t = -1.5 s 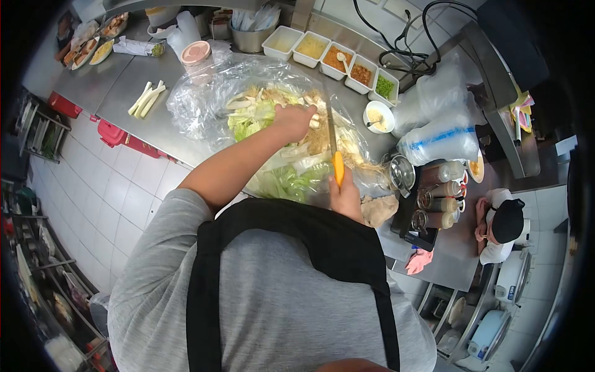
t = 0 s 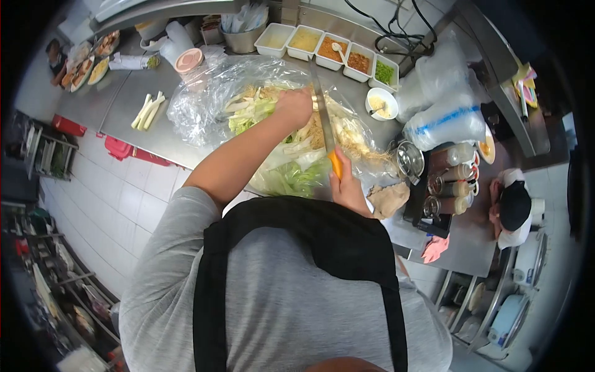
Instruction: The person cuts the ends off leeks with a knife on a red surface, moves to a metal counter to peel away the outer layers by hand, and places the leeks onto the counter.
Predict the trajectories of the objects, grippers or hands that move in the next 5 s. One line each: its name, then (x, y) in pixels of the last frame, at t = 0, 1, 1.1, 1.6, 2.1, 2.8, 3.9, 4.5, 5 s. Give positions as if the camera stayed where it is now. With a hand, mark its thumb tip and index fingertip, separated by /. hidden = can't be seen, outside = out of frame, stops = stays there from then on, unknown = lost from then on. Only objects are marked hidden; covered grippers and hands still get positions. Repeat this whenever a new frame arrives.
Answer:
knife with orange handle: (327, 130) (334, 123) (331, 112) (336, 145) stops
trimmed white leek: hidden (287, 114) (288, 114) (272, 105) (295, 120) (321, 108) (277, 128) (285, 138) (269, 137)
left hand: (302, 107)/(302, 99) (262, 126)/(268, 104) (261, 126)/(268, 108) (270, 108)/(269, 104) (292, 126)/(290, 123) (261, 117)/(256, 110) (275, 120)/(285, 125) (291, 142)/(295, 147) (267, 142)/(276, 154)
right hand: (332, 175)/(341, 146) (345, 160)/(349, 139) (331, 149)/(334, 130) (274, 115)/(278, 104) (302, 116)/(300, 118) (348, 91)/(342, 92) (291, 111)/(289, 111) (313, 100)/(305, 99) (303, 99)/(311, 78)

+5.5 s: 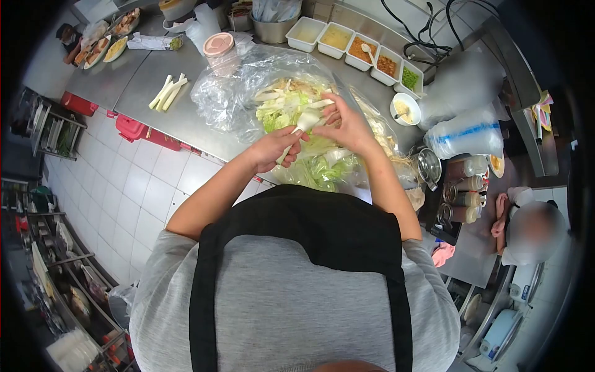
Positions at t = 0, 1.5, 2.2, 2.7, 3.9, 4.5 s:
trimmed white leek: (296, 138) (150, 89) (159, 82) stops
trimmed white leek: hidden (323, 106) (311, 96) (302, 78) (337, 120) (312, 120)
left hand: (301, 130)/(306, 141) (150, 96)/(153, 96) (156, 77)/(149, 70) (275, 82)/(278, 70) (331, 123)/(334, 127) (304, 126)/(307, 117)
right hand: (319, 125)/(319, 112) (337, 108)/(337, 102) (316, 100)/(311, 93) (305, 88)/(305, 84) (354, 95)/(351, 98) (348, 107)/(353, 93)

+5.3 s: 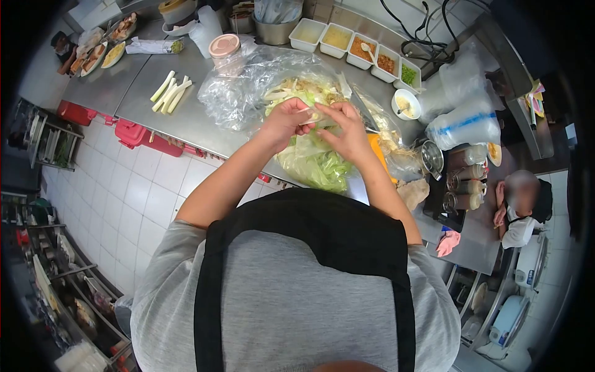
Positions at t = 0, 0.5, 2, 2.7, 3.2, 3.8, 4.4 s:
trimmed white leek: (310, 113) (340, 104) (348, 111) (354, 121) (338, 122) (348, 127) (342, 112)
left hand: (312, 112)/(309, 113) (308, 118)/(305, 116) (325, 104)/(332, 96) (322, 119)/(326, 113) (320, 114)/(326, 110) (320, 115)/(325, 114) (321, 106)/(319, 112)
right hand: (319, 129)/(321, 110) (363, 109)/(362, 107) (355, 128)/(357, 123) (350, 136)/(353, 134) (342, 136)/(347, 133) (345, 139)/(347, 137) (348, 127)/(354, 128)

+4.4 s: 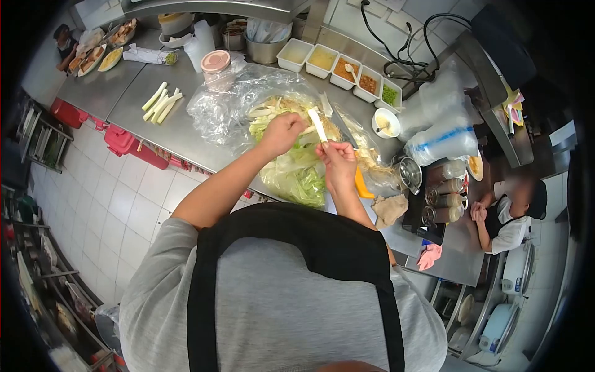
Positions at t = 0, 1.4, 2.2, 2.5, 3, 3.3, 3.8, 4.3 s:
trimmed white leek: (319, 127) (312, 125) (281, 127) (280, 125) (160, 92) (159, 96) (159, 102) (159, 102)
left hand: (302, 124)/(300, 129) (308, 130)/(311, 132) (282, 122)/(284, 126) (277, 121)/(282, 126) (153, 94)/(151, 91) (189, 76)/(181, 64) (394, 204)/(396, 198) (332, 142)/(332, 140)
right hand: (326, 144)/(332, 144) (322, 125)/(322, 119) (291, 122)/(291, 124) (313, 113)/(314, 114) (355, 133)/(355, 131) (395, 200)/(400, 196) (397, 224)/(403, 207) (401, 220)/(406, 206)

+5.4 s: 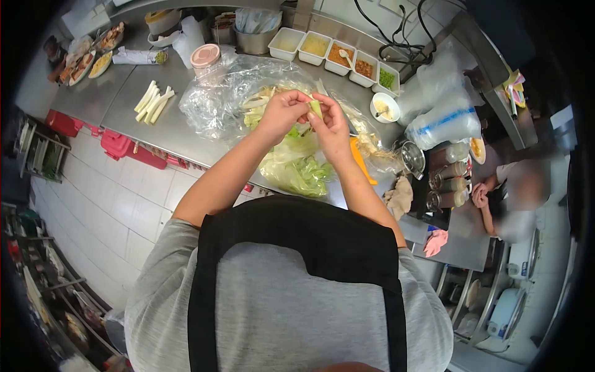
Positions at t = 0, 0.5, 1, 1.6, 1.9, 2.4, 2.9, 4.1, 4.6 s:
trimmed white leek: (315, 108) (377, 98) (341, 91) (348, 105) (350, 104) (351, 107) (347, 109) (312, 105) (314, 114)
left hand: (309, 105)/(311, 103) (274, 99)/(275, 100) (355, 102)/(357, 103) (346, 119)/(340, 110) (346, 120)/(341, 111) (346, 124)/(339, 115) (346, 126)/(340, 120) (307, 129)/(305, 121) (322, 142)/(314, 125)
right hand: (310, 114)/(310, 106) (400, 98)/(395, 93) (359, 116)/(357, 117) (362, 97)/(358, 87) (364, 101)/(361, 90) (365, 103)/(361, 94) (360, 104)/(357, 94) (312, 109)/(311, 109) (321, 123)/(320, 124)

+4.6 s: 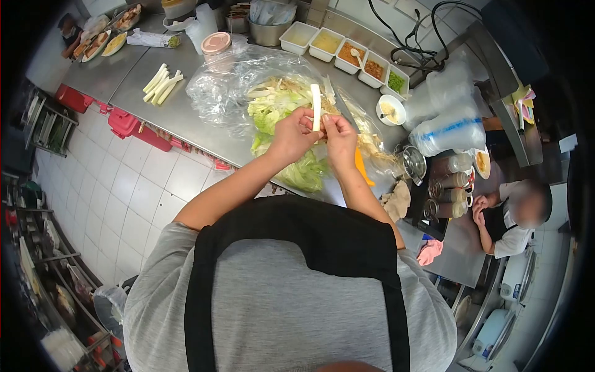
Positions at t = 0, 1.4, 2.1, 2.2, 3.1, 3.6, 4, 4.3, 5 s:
trimmed white leek: (316, 108) (308, 116) (329, 118) (326, 119) (299, 125) (294, 129) (302, 126) (309, 129) (185, 95)
left hand: (321, 136)/(314, 119) (313, 145)/(317, 121) (319, 144)/(322, 118) (321, 146)/(325, 122) (284, 136)/(289, 135) (290, 128)/(292, 124) (293, 127)/(296, 122) (295, 129)/(298, 129) (178, 106)/(175, 103)
right hand: (322, 118)/(321, 118) (322, 128)/(324, 130) (325, 132)/(315, 131) (324, 133)/(320, 136) (336, 114)/(336, 104) (307, 128)/(307, 124) (319, 117)/(319, 117) (324, 110)/(322, 110) (325, 104)/(329, 80)

